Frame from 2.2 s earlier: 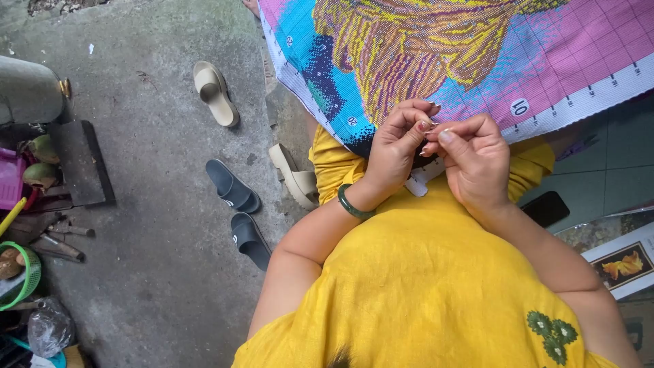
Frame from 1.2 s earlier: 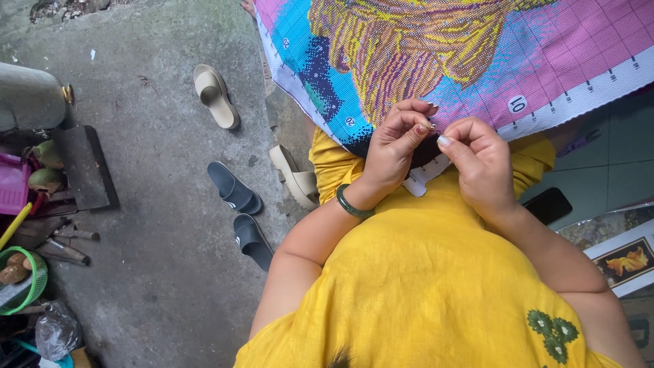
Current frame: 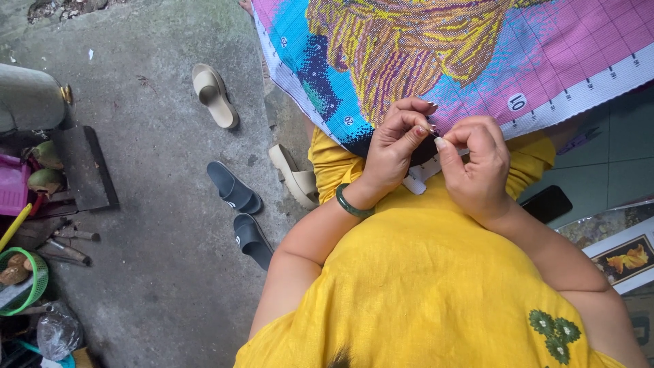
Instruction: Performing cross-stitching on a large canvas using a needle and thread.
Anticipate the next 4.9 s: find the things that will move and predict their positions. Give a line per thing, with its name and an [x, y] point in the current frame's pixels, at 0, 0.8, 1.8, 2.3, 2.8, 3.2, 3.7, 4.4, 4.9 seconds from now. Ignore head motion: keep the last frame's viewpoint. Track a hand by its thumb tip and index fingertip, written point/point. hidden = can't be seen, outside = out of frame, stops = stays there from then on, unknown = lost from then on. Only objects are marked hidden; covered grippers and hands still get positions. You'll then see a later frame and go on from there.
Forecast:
sewing needle: [433, 132] [433, 131] [435, 134] [440, 138] [432, 153] [429, 145] [434, 142] [438, 133] [440, 129]
black embroidery thread: [436, 134] [436, 133] [437, 136] [436, 136] [430, 153] [419, 139] [415, 139] [402, 128] [408, 125]
left hand: [424, 125]/[430, 129] [426, 126]/[431, 129] [429, 130]/[433, 129] [425, 130]/[423, 97] [428, 154]/[416, 148] [407, 150]/[398, 163] [397, 139]/[390, 141] [372, 127]/[371, 124] [376, 129]/[373, 117]
right hand: [440, 136]/[446, 145] [439, 136]/[445, 147] [440, 146]/[446, 152] [443, 143]/[448, 150] [434, 153]/[438, 151] [435, 141]/[440, 145] [438, 140]/[443, 148] [449, 138]/[455, 145] [453, 136]/[460, 141]

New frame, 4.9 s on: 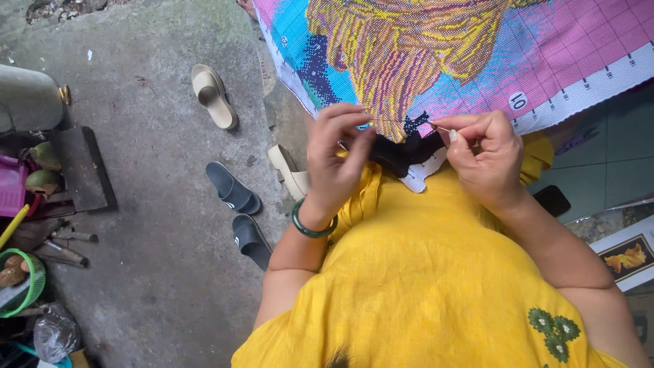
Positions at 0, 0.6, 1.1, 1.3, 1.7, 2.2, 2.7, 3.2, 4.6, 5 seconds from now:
sewing needle: [439, 127] [443, 131] [448, 136] [451, 134] [448, 136] [440, 154] [455, 152] [455, 152] [441, 154] [441, 150]
black embroidery thread: [407, 123] [435, 128] [442, 136] [446, 137] [440, 139] [428, 155] [440, 147] [442, 145] [439, 154] [439, 151]
left hand: [375, 128]/[372, 116] [424, 127]/[437, 98] [436, 136]/[443, 133] [440, 130]/[444, 132] [430, 143]/[434, 136] [384, 154]/[374, 144] [406, 147]/[417, 138] [404, 148]/[410, 135] [433, 151]/[425, 142] [436, 151]/[428, 148]
right hand: [453, 134]/[459, 139] [454, 135]/[463, 141] [458, 141]/[466, 138] [453, 134]/[465, 115] [450, 135]/[452, 135] [446, 149]/[452, 141] [463, 150]/[481, 155] [465, 150]/[472, 153] [446, 163]/[446, 153] [448, 159]/[445, 149]

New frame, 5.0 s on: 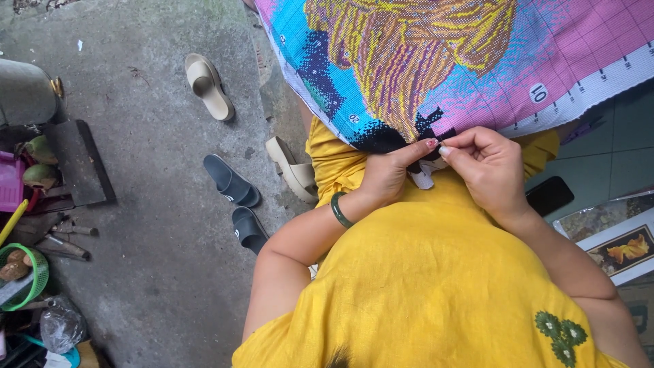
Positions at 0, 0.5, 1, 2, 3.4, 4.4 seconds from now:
sewing needle: [440, 144] [441, 142] [437, 140] [457, 125] [500, 108] [509, 99]
black embroidery thread: [438, 145] [439, 143] [435, 142] [450, 131] [470, 126] [475, 123]
left hand: [435, 146]/[427, 142] [439, 140]/[429, 141] [431, 139]/[421, 127] [440, 141]/[428, 137] [428, 146]/[434, 140] [429, 146]/[434, 139]
right hand: [447, 154]/[444, 143] [448, 152]/[445, 142] [440, 143]/[440, 142] [468, 114]/[465, 130] [512, 98]/[520, 99] [509, 97]/[534, 93]

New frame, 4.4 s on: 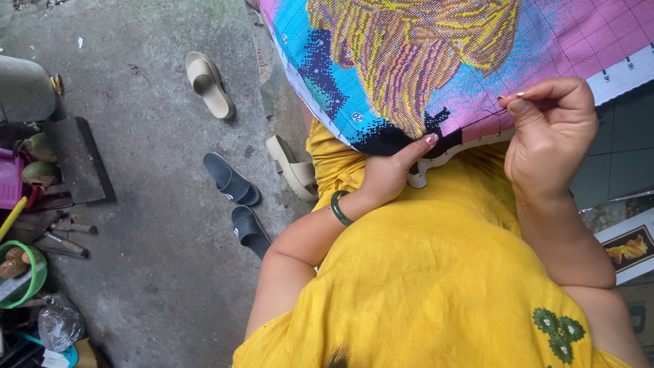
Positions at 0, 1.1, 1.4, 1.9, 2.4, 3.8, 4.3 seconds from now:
sewing needle: [510, 99] [529, 95] [526, 98] [479, 151] [446, 148] [449, 142] [449, 142]
black embroidery thread: [475, 123] [483, 121] [482, 123] [457, 147] [443, 149] stops
right hand: [510, 97]/[535, 93] [526, 91]/[555, 91] [524, 96]/[552, 96] [487, 156]/[501, 148] [455, 153]/[459, 145] [454, 152]/[452, 142] [453, 152]/[452, 143]

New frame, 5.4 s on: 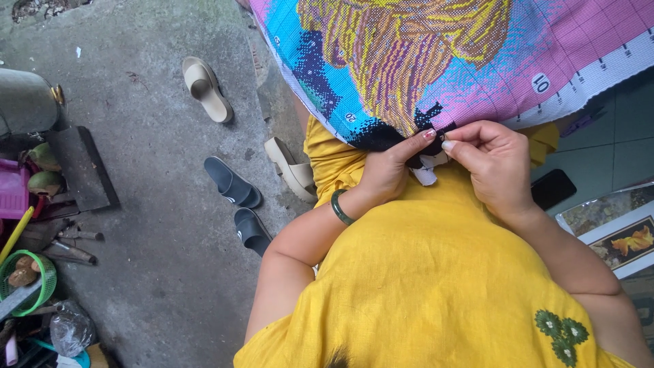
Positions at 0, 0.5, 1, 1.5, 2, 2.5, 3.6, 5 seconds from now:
sewing needle: [443, 138] [442, 139] [442, 138] [443, 138] [436, 136] [436, 137] [494, 107] [491, 110]
black embroidery thread: [440, 141] [439, 141] [438, 140] [440, 141] [433, 139] [433, 140] [464, 127] [463, 122]
left hand: [427, 138]/[429, 127] [432, 131]/[425, 132] [432, 129]/[425, 135] [440, 131]/[429, 137] [428, 130]/[420, 125] [432, 133]/[424, 131] [428, 143]/[434, 136] [424, 140]/[428, 135]
right hand: [449, 147]/[447, 137] [446, 151]/[445, 138] [443, 150]/[444, 136] [446, 148]/[446, 136] [437, 140]/[440, 138] [437, 139]/[443, 141] [501, 94]/[511, 101] [496, 101]/[496, 117]

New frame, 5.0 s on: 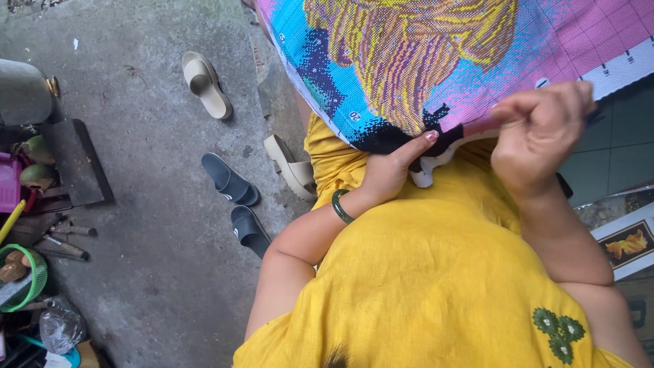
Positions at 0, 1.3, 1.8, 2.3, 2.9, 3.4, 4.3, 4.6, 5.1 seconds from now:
sewing needle: [497, 109] hidden [552, 93] [485, 119] [470, 139] [466, 146] [560, 135] [531, 139] hidden
black embroidery thread: [470, 121] [479, 104] [479, 104] [479, 104] [479, 104] [479, 104] [479, 104] [465, 105] [454, 102]
left hand: [429, 139]/[433, 134] [403, 157]/[402, 139] [420, 179]/[422, 159] [468, 138]/[478, 120] [464, 148]/[468, 145] [438, 144]/[443, 145] [412, 125]/[398, 105] [440, 121]/[428, 116] [431, 114]/[420, 107]
right hand: [501, 100]/[502, 117] outside/[646, 111] [563, 92]/[568, 89] [490, 120]/[502, 116] [474, 136]/[477, 138] [469, 141]/[472, 146] [570, 135]/[574, 132] [542, 141]/[542, 137] [511, 150]/[511, 145]

